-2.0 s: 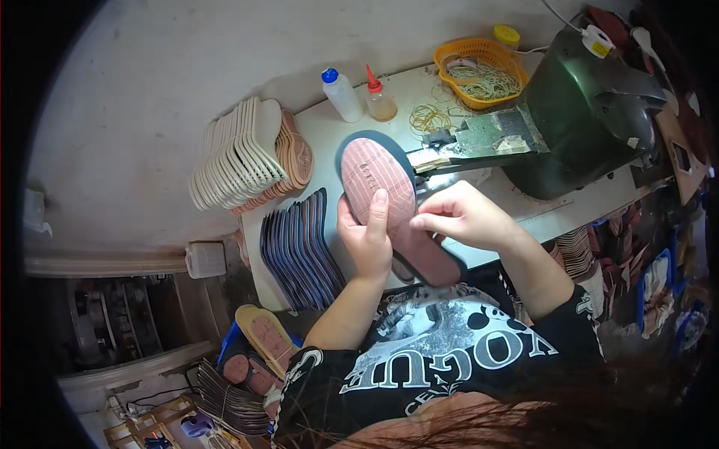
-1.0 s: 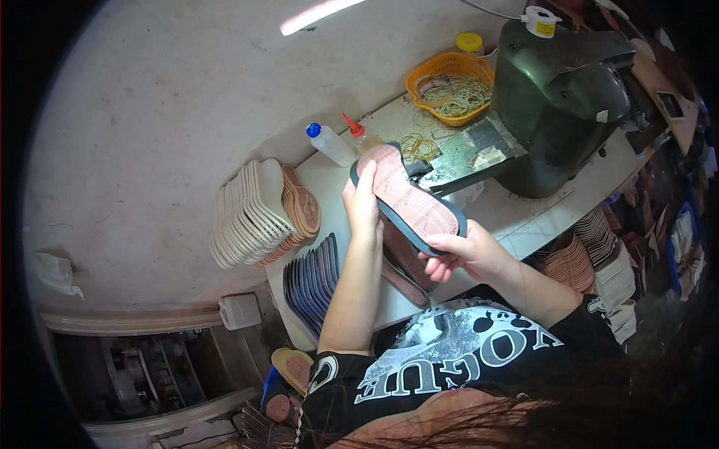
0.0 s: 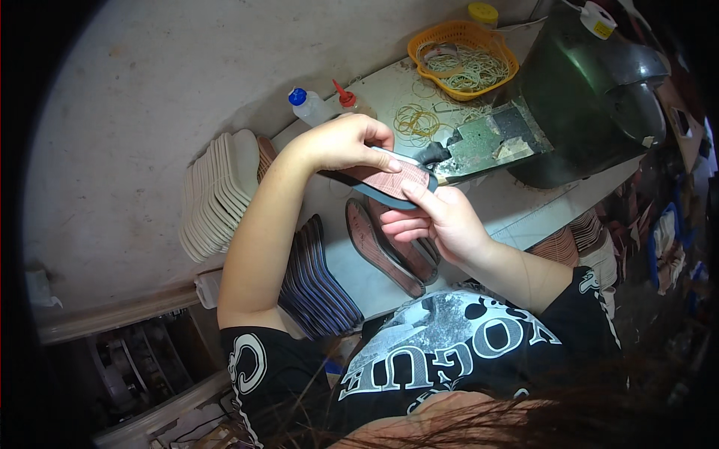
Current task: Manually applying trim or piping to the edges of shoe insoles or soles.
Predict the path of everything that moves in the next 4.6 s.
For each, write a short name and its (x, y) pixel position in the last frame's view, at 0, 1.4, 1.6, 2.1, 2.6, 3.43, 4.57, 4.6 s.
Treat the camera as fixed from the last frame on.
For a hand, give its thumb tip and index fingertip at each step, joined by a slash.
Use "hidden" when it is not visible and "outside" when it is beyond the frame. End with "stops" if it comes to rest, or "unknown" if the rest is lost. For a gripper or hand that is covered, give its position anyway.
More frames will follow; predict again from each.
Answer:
pink insole with dark gray trim: (365, 180) (410, 242) (447, 229) (399, 186) (389, 177) (358, 187) (413, 204) (414, 202)
left hand: (397, 172)/(383, 162) (402, 168)/(402, 190) (406, 174)/(398, 209) (368, 130)/(362, 149) (391, 162)/(375, 158) (382, 171)/(376, 166) (399, 174)/(372, 195) (397, 171)/(369, 192)
right hand: (412, 184)/(391, 198) (420, 180)/(415, 189) (455, 237)/(442, 228) (428, 218)/(418, 221) (408, 229)/(400, 241) (410, 188)/(392, 201) (456, 247)/(447, 253) (458, 243)/(450, 251)

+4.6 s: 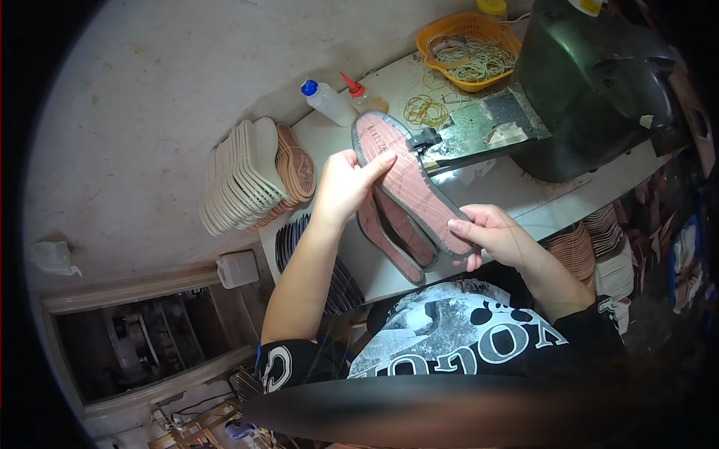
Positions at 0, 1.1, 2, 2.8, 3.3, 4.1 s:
pink insole with dark gray trim: (410, 186) (376, 224) hidden hidden (388, 228) (388, 228)
pink insole with dark gray trim: (346, 281) (355, 247) (382, 244) (395, 213) (412, 189) (386, 152)
left hand: (393, 155)/(369, 176) (355, 247)/(346, 256) (370, 283)/(340, 269) (367, 195)/(356, 177) (374, 146)/(373, 142) (394, 152)/(395, 108)
right hand: (450, 227)/(445, 237) (393, 267)/(392, 258) (393, 245)/(390, 255) (407, 219)/(427, 228) (437, 174)/(423, 188) (410, 181)/(397, 189)

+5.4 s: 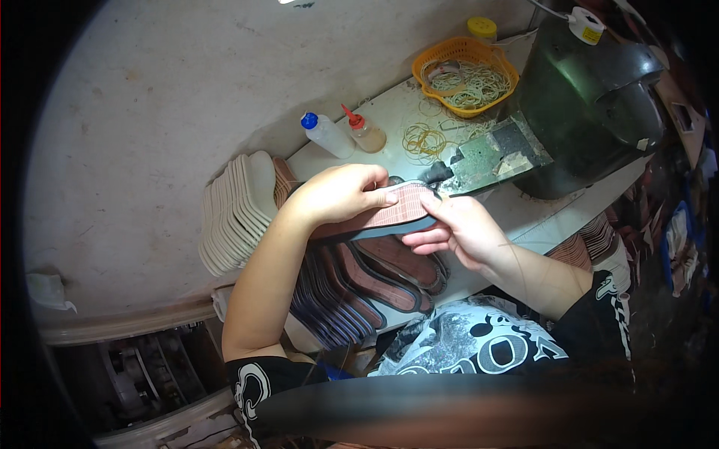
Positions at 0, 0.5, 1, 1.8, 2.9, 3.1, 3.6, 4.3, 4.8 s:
pink insole with dark gray trim: (365, 218) (368, 258) (444, 267) (410, 220) (372, 204) (366, 231) (429, 257) (412, 217) (381, 266)
left hand: (394, 201)/(375, 195) (398, 206)/(383, 211) (407, 197)/(403, 228) (405, 191)/(400, 181) (389, 199)/(384, 178) (394, 207)/(381, 200) (416, 214)/(397, 236) (376, 171)/(373, 193) (384, 271)/(351, 266)
right hand: (429, 193)/(411, 208) (419, 193)/(412, 208) (448, 256)/(434, 250) (425, 222)/(411, 223) (418, 202)/(401, 214) (419, 202)/(403, 214) (429, 236)/(424, 218) (438, 224)/(433, 241) (417, 284)/(411, 263)

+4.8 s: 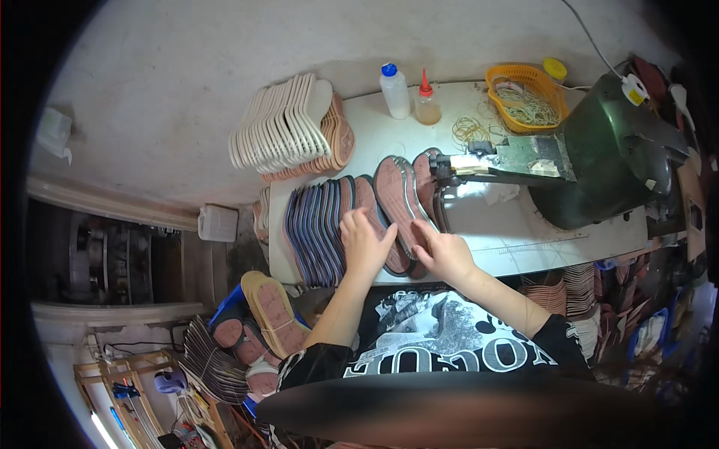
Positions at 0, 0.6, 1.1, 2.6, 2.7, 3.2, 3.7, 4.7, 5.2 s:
pink insole with dark gray trim: (376, 224) (364, 240) (371, 234) (454, 231) (454, 228) (447, 200) (462, 179) (441, 147) (415, 157)
left hand: (393, 228)/(365, 211) (364, 228)/(360, 218) (377, 226)/(367, 213) (440, 219)/(453, 208) (440, 219)/(454, 207) (430, 178)/(425, 164) (437, 142)/(434, 138) (451, 154)/(443, 140) (447, 157)/(426, 154)
right hand: (420, 249)/(422, 229) (418, 262)/(416, 257) (407, 270)/(408, 261) (484, 263)/(436, 219) (467, 262)/(437, 215) (454, 196)/(456, 213) (486, 202)/(472, 207) (464, 172)/(442, 183) (469, 165)/(444, 179)

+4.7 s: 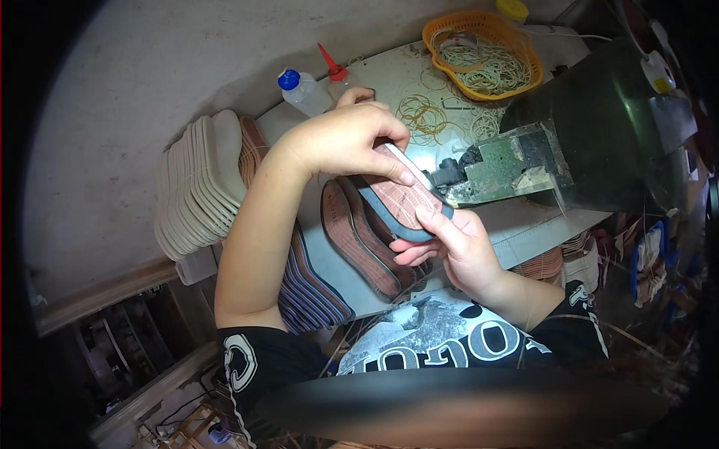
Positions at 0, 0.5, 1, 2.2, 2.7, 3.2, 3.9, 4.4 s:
pink insole with dark gray trim: (388, 185) (357, 214) (358, 241) (412, 216) (398, 194) (387, 185) (390, 249) (419, 231)
left hand: (404, 184)/(388, 159) (400, 196)/(371, 189) (395, 192)/(369, 202) (376, 146)/(369, 157) (404, 181)/(385, 156) (391, 177)/(395, 147) (412, 220)/(388, 232) (407, 213)/(384, 223)
right hand: (426, 211)/(401, 225) (431, 199)/(402, 216) (423, 194)/(400, 213) (438, 247)/(421, 241) (411, 262)/(400, 263) (420, 213)/(398, 217) (422, 231)/(408, 229) (423, 253)/(416, 228)

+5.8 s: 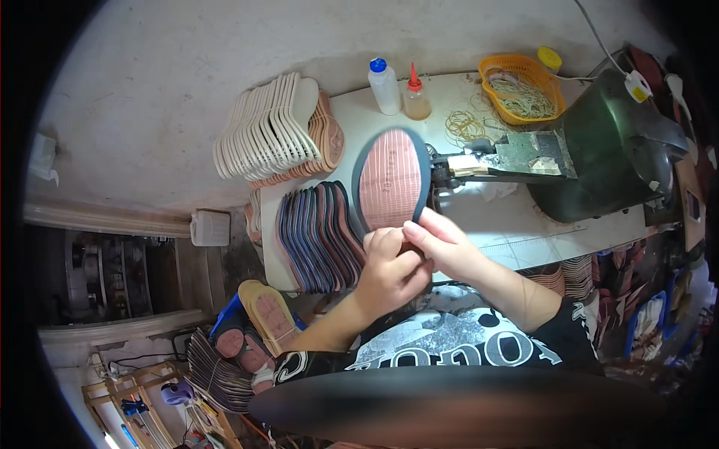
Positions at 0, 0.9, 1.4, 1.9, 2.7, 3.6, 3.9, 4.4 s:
pink insole with dark gray trim: (392, 213) (440, 185) (453, 187) (456, 166) (438, 146) (407, 169) (400, 186) (444, 201)
left hand: (414, 262)/(406, 258) (439, 199)/(431, 175) (425, 145)/(424, 138) (428, 122)/(432, 124) (450, 159)/(437, 142) (444, 157)/(419, 159) (433, 175)/(415, 173) (430, 208)/(428, 185)
right hand: (408, 230)/(400, 233) (467, 211)/(460, 216) (476, 169)/(464, 181) (473, 201)/(456, 215) (465, 170)/(441, 177) (470, 156)/(449, 165) (456, 181)/(438, 196) (474, 219)/(485, 200)

